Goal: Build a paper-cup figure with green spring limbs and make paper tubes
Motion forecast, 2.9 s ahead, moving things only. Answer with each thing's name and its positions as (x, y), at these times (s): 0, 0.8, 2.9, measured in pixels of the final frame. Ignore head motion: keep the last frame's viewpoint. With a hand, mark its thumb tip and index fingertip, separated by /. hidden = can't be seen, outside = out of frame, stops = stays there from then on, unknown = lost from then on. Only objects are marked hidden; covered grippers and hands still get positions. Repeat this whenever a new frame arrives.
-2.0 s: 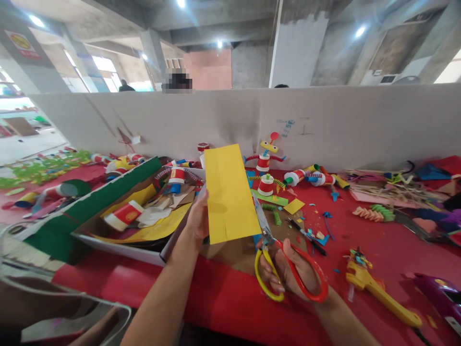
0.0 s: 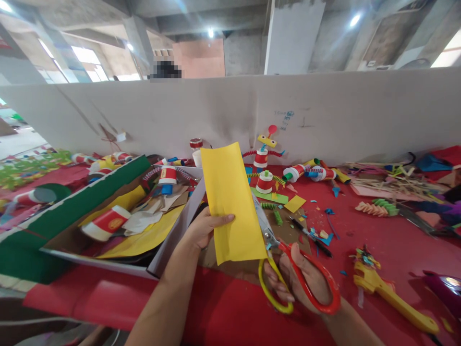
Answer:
red and yellow scissors: (281, 252) (283, 252) (278, 224)
yellow paper strip: (232, 204) (238, 210) (233, 230)
left hand: (234, 217)/(235, 207) (226, 204)/(231, 200) (205, 195)/(223, 194)
right hand: (294, 242)/(275, 272) (296, 242)/(273, 260) (255, 238)/(260, 218)

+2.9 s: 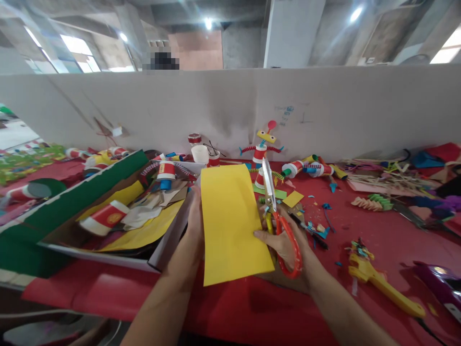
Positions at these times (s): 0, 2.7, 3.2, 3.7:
red and yellow scissors: (277, 217) (290, 289) hidden hidden
yellow paper strip: (233, 224) (228, 209) (229, 211) (232, 212)
left hand: (205, 189)/(223, 189) (227, 206)/(226, 192) (228, 207)/(227, 195) (231, 211)/(230, 197)
right hand: (254, 231)/(259, 212) (274, 283)/(263, 271) unknown

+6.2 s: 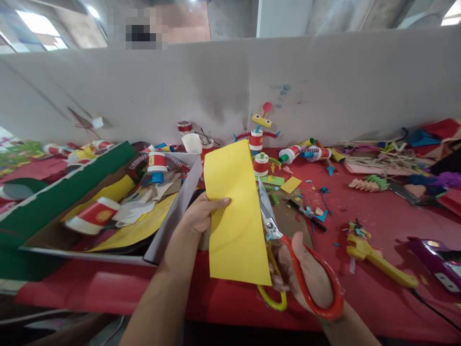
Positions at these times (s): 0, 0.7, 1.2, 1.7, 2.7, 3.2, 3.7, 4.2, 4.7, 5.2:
red and yellow scissors: (282, 245) (288, 234) (290, 219) (297, 234) (305, 188) (307, 183) stops
yellow paper strip: (236, 213) (234, 213) (256, 226) (273, 269) (228, 258) (228, 254) (226, 255) (206, 240) (239, 285) (246, 201)
yellow paper sheet: hidden hidden (241, 219) (133, 190) (143, 199) stops
blue paper tube: (259, 221) (259, 221) (259, 221) (259, 221) (259, 221) (259, 221) (259, 221) (259, 221) (261, 219) (269, 221)
yellow glue gun: (370, 255) (370, 255) (370, 255) (370, 255) (370, 255) (370, 255) (372, 246) (375, 237) (378, 229) (378, 229)
left hand: (231, 201)/(232, 191) (231, 204)/(233, 194) (240, 212)/(243, 205) (125, 181)/(87, 169) (225, 246)/(212, 229) (226, 245)/(214, 229) (224, 246)/(214, 231) (202, 251)/(188, 237) (241, 292)/(235, 270) (244, 192)/(239, 184)
right hand: (293, 231)/(260, 253) (305, 227)/(269, 235) (267, 224)/(273, 200) (275, 245)/(276, 227) (314, 196)/(300, 188) (307, 168)/(308, 168) unknown

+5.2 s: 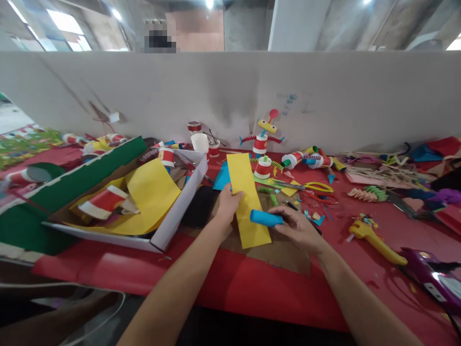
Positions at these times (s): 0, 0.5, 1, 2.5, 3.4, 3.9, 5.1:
yellow paper strip: (247, 200) (257, 202) (258, 199) (255, 198) (264, 206) (270, 207) (270, 208)
blue paper tube: (267, 218) (263, 231) (263, 229) (262, 223) hidden hidden hidden
left hand: (245, 191)/(241, 183) (258, 237)/(259, 215) (256, 237)/(262, 227) (259, 229)/(262, 222) (258, 225)/(260, 225) (259, 221)/(260, 225) (255, 234)/(261, 222)
right hand: (274, 226)/(269, 213) (275, 237)/(267, 226) (281, 240)/(275, 230) (280, 225)/(277, 223) (275, 227)/(270, 229) (281, 229)/(273, 230) (280, 220)/(273, 213)

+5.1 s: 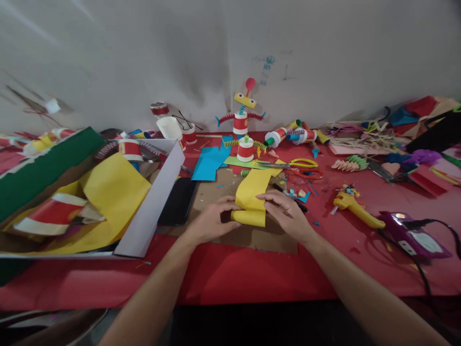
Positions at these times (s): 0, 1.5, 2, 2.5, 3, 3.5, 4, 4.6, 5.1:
yellow paper strip: (253, 194) (240, 189) (243, 190) (241, 191) (238, 190) (234, 188) stops
left hand: (240, 224)/(245, 210) (236, 207)/(217, 174) (238, 207)/(237, 197) (239, 206)/(240, 198) (240, 206)/(241, 199) (236, 204)/(237, 194) (232, 202)/(234, 196) (234, 204)/(234, 193) (236, 204)/(235, 193)
right hand: (264, 206)/(256, 199) (247, 204)/(246, 194) (248, 206)/(246, 194) (248, 206)/(245, 196) (251, 201)/(249, 196) (250, 201)/(252, 201) (251, 200)/(251, 201) (254, 194)/(254, 197) (250, 199)/(252, 201)

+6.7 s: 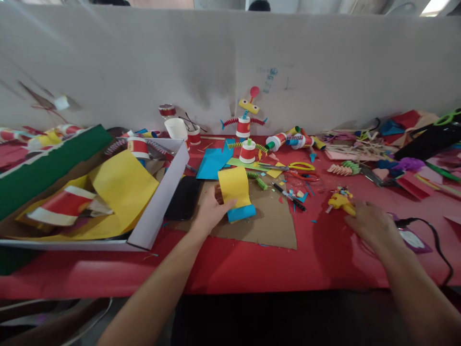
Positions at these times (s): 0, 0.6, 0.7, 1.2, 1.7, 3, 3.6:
yellow paper strip: (235, 187) (239, 193) (239, 193) (239, 193) (247, 196) (251, 192) (251, 192)
blue paper tube: (241, 213) (243, 228) (224, 215) (222, 206) stops
yellow glue gun: (344, 205) (336, 198) (329, 204) (313, 214) (307, 219) (312, 231) (318, 215)
left hand: (237, 198)/(226, 186) (239, 234)/(243, 220) (224, 220)/(224, 208) (227, 228)/(243, 219) (240, 217)/(252, 213) (257, 222)/(271, 216) (255, 221)/(270, 215)
right hand: (350, 212)/(351, 204) (334, 209)/(333, 202) (322, 212)/(322, 210) (306, 224)/(307, 233) (304, 226)/(306, 243) (312, 235)/(318, 258) (317, 218)/(321, 237)

